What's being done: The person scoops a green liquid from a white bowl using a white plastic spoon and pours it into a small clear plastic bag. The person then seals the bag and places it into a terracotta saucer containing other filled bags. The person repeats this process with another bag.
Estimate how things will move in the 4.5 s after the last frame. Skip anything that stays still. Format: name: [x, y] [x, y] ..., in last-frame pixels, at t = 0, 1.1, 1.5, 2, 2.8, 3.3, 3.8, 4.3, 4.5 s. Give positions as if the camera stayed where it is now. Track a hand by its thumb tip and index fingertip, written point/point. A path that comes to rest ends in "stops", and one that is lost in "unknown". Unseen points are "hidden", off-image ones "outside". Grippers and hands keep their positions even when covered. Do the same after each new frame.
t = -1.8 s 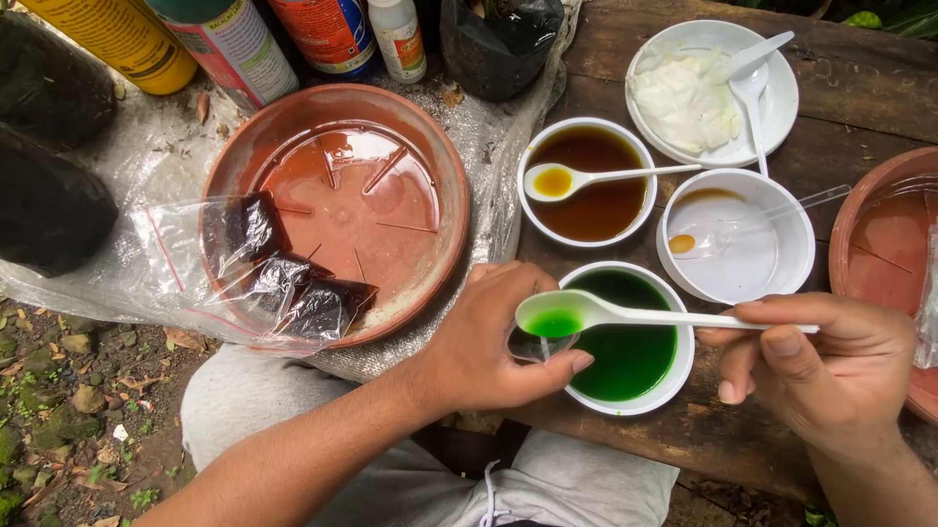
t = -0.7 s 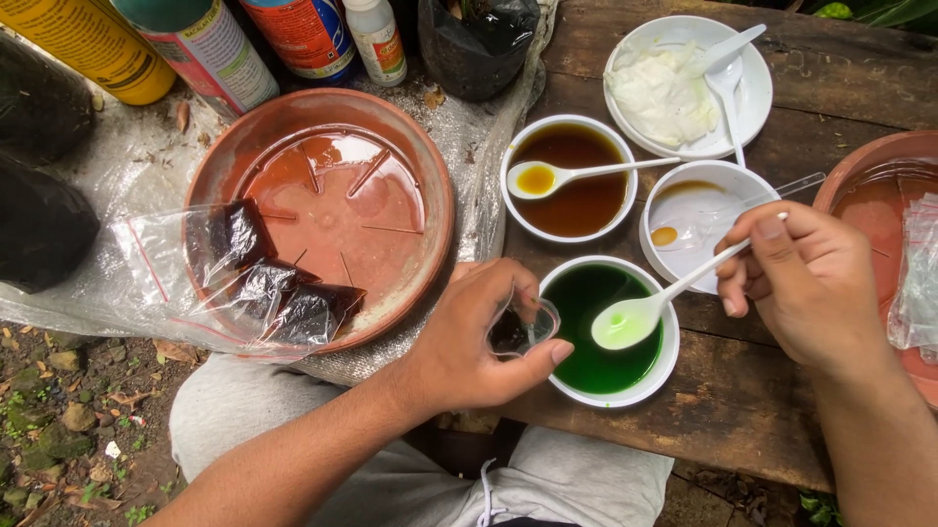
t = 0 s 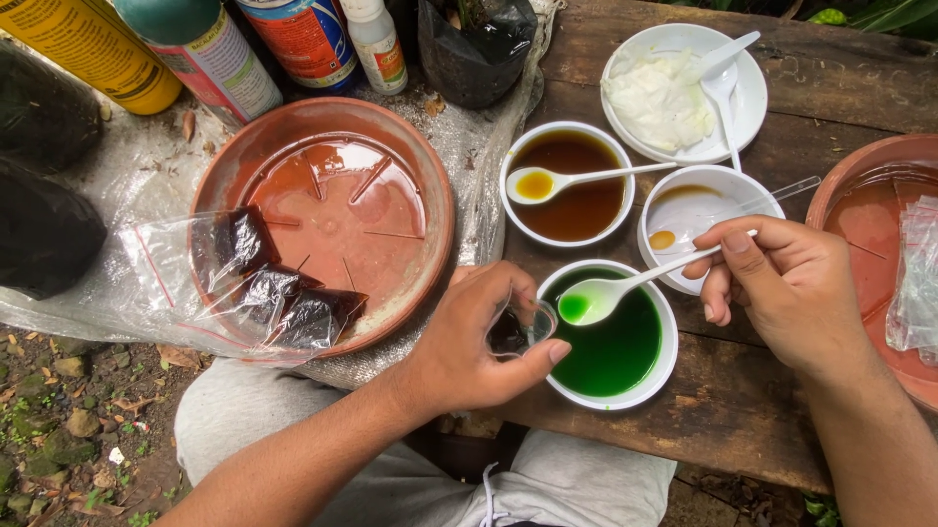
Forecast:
white plastic spoon: [639, 278] [635, 285] [649, 288] [665, 293] [608, 328] [603, 334] [652, 281] [657, 311] [648, 320]
small clear plastic bag: [519, 329] [519, 330] [522, 337] [525, 340] [522, 354] [522, 360] [494, 323] [495, 324] [502, 326]
left hand: [560, 346]/[529, 317] [560, 345]/[532, 317] [562, 356]/[535, 325] [566, 371]/[533, 328] [564, 367]/[534, 324] [569, 373]/[537, 323] [544, 342]/[509, 310] [542, 342]/[511, 310] [548, 344]/[518, 314]
right hand: [726, 230]/[695, 245] [719, 237]/[690, 249] [742, 228]/[714, 245] [797, 252]/[760, 255] [743, 331]/[705, 303] [738, 339]/[703, 322] [797, 253]/[750, 243] [750, 232]/[716, 260] [710, 245]/[687, 275]

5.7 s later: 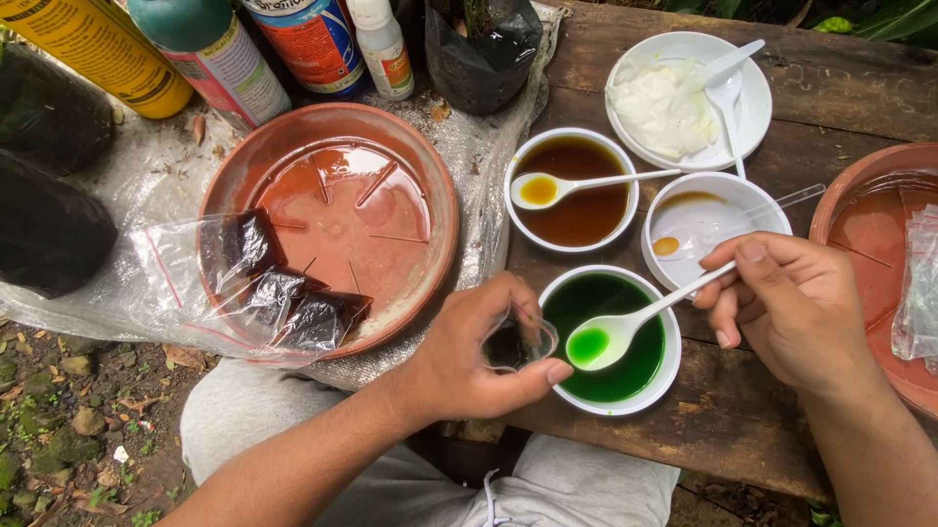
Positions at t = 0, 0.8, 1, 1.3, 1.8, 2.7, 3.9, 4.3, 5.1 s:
white plastic spoon: [645, 313] [641, 315] [621, 317] [610, 329] [665, 312] [632, 302] [654, 292] [668, 310] [613, 331]
small clear plastic bag: [517, 341] [519, 343] [518, 349] [524, 349] [523, 338] [524, 338] [525, 341] [523, 343] [527, 358]
right hand: [740, 243]/[708, 265] [790, 286]/[741, 289] [768, 308]/[722, 297] [742, 339]/[704, 313] [823, 285]/[772, 277] [712, 245]/[681, 265] [777, 228]/[738, 252] [820, 259]/[769, 270] [764, 331]/[713, 310]

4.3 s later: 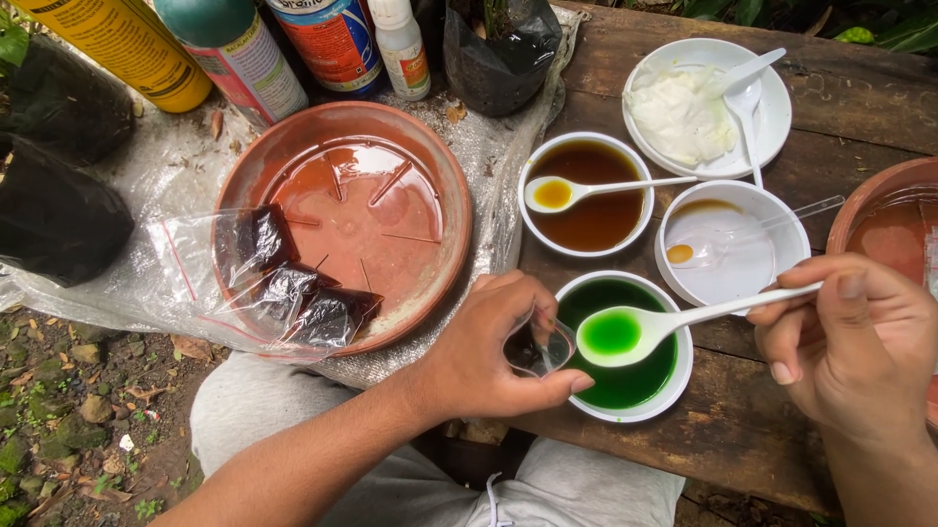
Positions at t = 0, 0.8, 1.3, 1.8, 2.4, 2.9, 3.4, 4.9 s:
white plastic spoon: [683, 318] [627, 337] [624, 347] [669, 309] [649, 310] [656, 315] [690, 338] [611, 340]
left hand: [584, 382]/[547, 337] [585, 384]/[546, 333] [585, 385]/[549, 333] [580, 366]/[542, 333] [575, 358]/[540, 327] [579, 363]/[542, 330] [583, 374]/[543, 335] [581, 374]/[548, 329]
right hand: [842, 271]/[788, 281] [783, 343]/[730, 320] [776, 350]/[731, 333] [791, 245]/[747, 269] [740, 254]/[710, 272] [754, 249]/[720, 275] [826, 263]/[779, 284] [753, 353]/[718, 336]

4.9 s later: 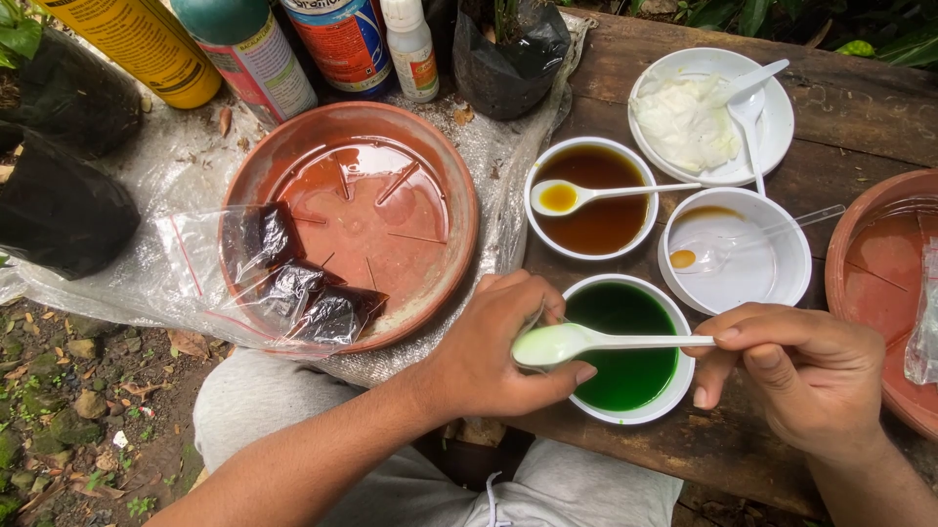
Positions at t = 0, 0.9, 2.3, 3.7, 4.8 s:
white plastic spoon: [616, 341] [664, 323] [687, 307] [627, 340] [664, 319]
right hand: [755, 356]/[720, 339] [749, 253]/[722, 283] [819, 253]/[778, 273] [753, 331]/[718, 313] [757, 263]/[738, 257]

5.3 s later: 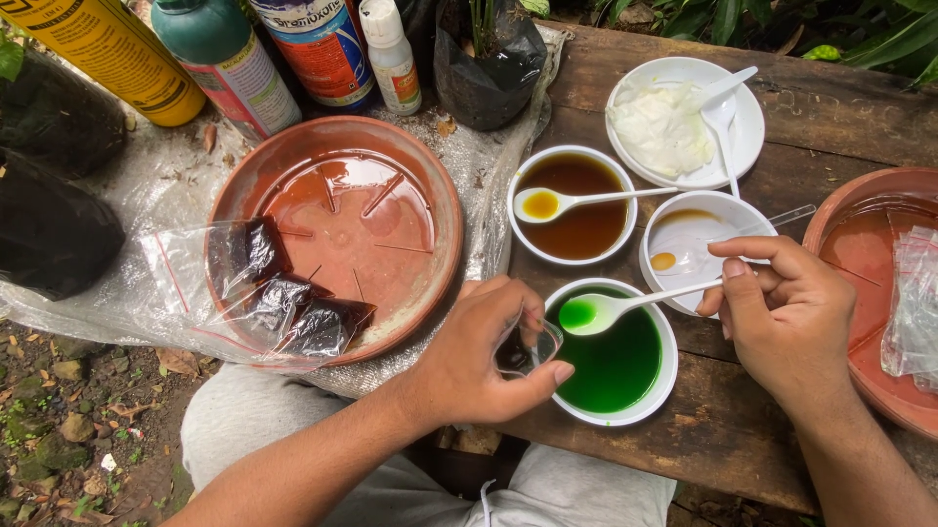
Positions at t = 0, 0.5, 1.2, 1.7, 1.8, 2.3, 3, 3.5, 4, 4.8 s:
white plastic spoon: [636, 302] [631, 301] [664, 297] [613, 331] [608, 333] [605, 343] [660, 327] [634, 306] stops
right hand: [728, 260]/[710, 251] [729, 262]/[708, 251] [790, 256]/[782, 254] [737, 322]/[726, 306] [735, 326]/[724, 314] [728, 344]/[722, 322] [743, 260]/[743, 241] [720, 264]/[708, 254] [721, 266]/[705, 257] [731, 265]/[716, 251]

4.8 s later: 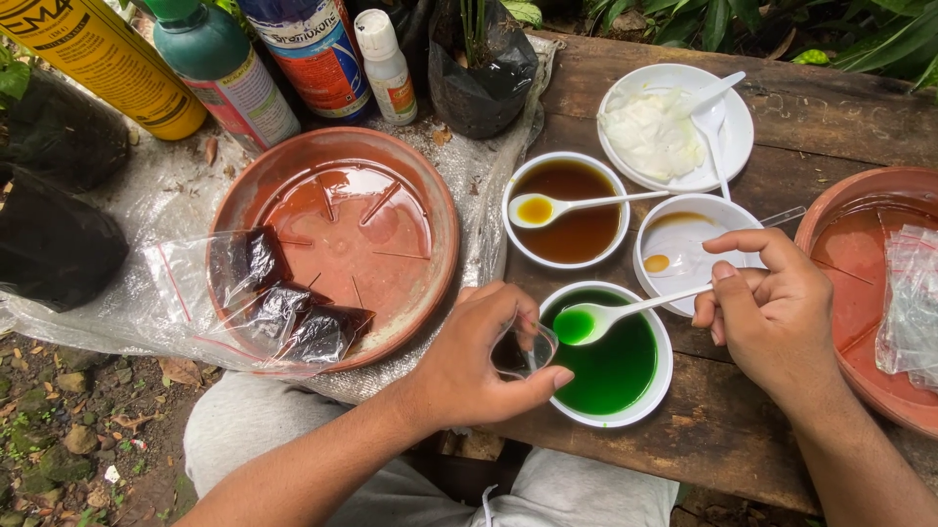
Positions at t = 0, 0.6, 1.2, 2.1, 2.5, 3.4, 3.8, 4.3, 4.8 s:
white plastic spoon: [630, 309] [631, 308] [637, 311] [657, 323] [664, 329] [604, 352] [599, 358] [668, 306] [634, 320]
right hand: [720, 266]/[705, 252] [724, 265]/[709, 251] [740, 263]/[728, 250] [783, 280]/[783, 272] [791, 290]/[792, 281] [730, 346]/[722, 324] [724, 367]/[728, 339] [785, 262]/[783, 232] [723, 275]/[700, 263]

